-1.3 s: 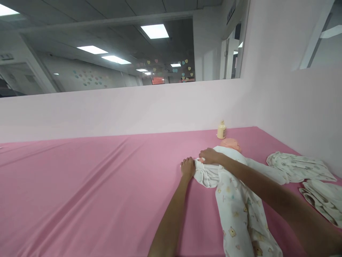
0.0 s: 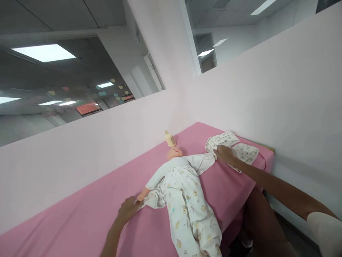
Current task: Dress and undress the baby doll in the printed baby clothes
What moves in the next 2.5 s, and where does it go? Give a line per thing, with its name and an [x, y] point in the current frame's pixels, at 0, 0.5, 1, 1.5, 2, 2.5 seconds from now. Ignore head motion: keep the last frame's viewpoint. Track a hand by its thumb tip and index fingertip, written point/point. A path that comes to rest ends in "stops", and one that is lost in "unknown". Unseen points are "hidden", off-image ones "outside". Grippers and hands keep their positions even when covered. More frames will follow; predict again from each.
yellow-print baby shirt: [199, 163] [201, 162] [203, 164] [205, 166] stops
left hand: [140, 199]/[138, 199] [188, 161]/[188, 160] [186, 163]/[188, 161] [201, 161]/[201, 157] stops

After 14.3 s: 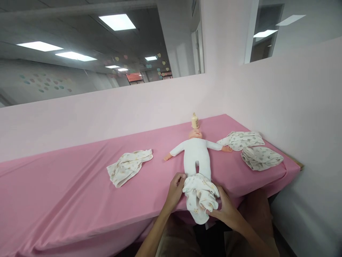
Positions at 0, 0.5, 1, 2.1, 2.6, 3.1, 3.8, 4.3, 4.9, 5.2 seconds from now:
yellow-print baby pants: [200, 196] [203, 198] [206, 204] [208, 224] [215, 249] [197, 180] [189, 165] [194, 172] [192, 160] [200, 154]
left hand: [185, 175]/[185, 182] [204, 218]/[190, 190] [200, 212]/[195, 214] [204, 222]/[203, 211] outside/[181, 241] [176, 150]/[157, 163] [191, 119]/[180, 131] [170, 125]/[152, 133] [191, 104]/[193, 102] [196, 106]/[198, 103]
right hand: [208, 212]/[210, 183] [208, 207]/[209, 188] [211, 211]/[211, 196] [214, 221]/[208, 204] outside/[228, 233] unknown

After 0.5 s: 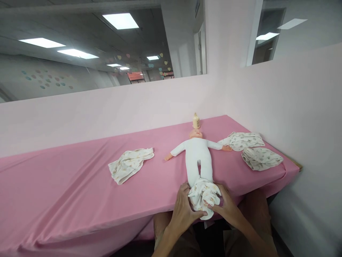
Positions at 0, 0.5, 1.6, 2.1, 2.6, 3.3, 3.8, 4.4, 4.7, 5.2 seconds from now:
yellow-print baby pants: [204, 196] [207, 202] [209, 220] [217, 242] [203, 174] [195, 161] [199, 167] [197, 157] [205, 151] [207, 157]
left hand: [205, 215]/[191, 188] [201, 209]/[196, 211] [205, 218]/[204, 208] outside/[184, 235] [184, 146]/[164, 158] [198, 117]/[186, 128] [178, 123]/[160, 129] [196, 103]/[198, 101] [202, 105]/[204, 102] [199, 106]/[202, 101]
right hand: [209, 205]/[210, 186] [212, 208]/[212, 194] [215, 218]/[209, 201] [271, 256]/[229, 228] unknown

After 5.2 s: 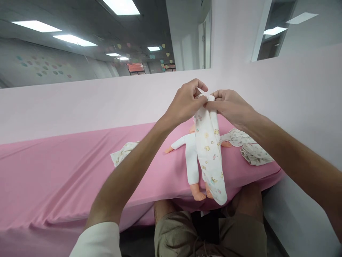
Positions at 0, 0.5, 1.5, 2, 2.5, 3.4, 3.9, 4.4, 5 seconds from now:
yellow-print baby pants: [209, 148] [214, 144] [219, 128] [236, 154] [215, 169] [206, 174] [124, 181] [121, 179] [121, 182]
left hand: [205, 100]/[208, 94] [207, 104]/[215, 98] [222, 126]/[208, 108] [229, 158]/[228, 150] [210, 156]/[212, 151] [202, 174]/[203, 168] [128, 187]/[128, 176] [122, 185]/[122, 177] [144, 193]/[143, 192]

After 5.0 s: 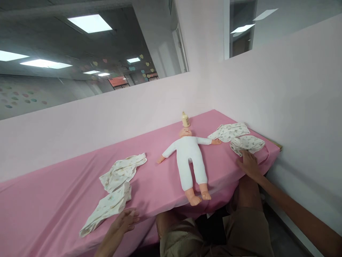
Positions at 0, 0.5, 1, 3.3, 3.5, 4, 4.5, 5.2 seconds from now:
green-print baby pants: [247, 145] [238, 138] [195, 164] [208, 162] [224, 154] [246, 142] [231, 146] [231, 146]
green-print baby shirt: [230, 131] [230, 131] [230, 131] [230, 131] [230, 131] [230, 131] [222, 130] [155, 140]
left hand: [137, 213]/[136, 212] [172, 214]/[176, 200] [190, 171]/[188, 156] [207, 179]/[207, 168] [205, 181]/[205, 169] [175, 172]/[177, 168] [170, 185]/[172, 180] [174, 171]/[165, 159]
right hand: [239, 158]/[239, 152] [236, 135]/[235, 134] [185, 176]/[181, 170] [214, 155]/[213, 149] [230, 143]/[231, 137] [239, 135]/[240, 129] [230, 133]/[228, 132] [183, 124]/[185, 127]

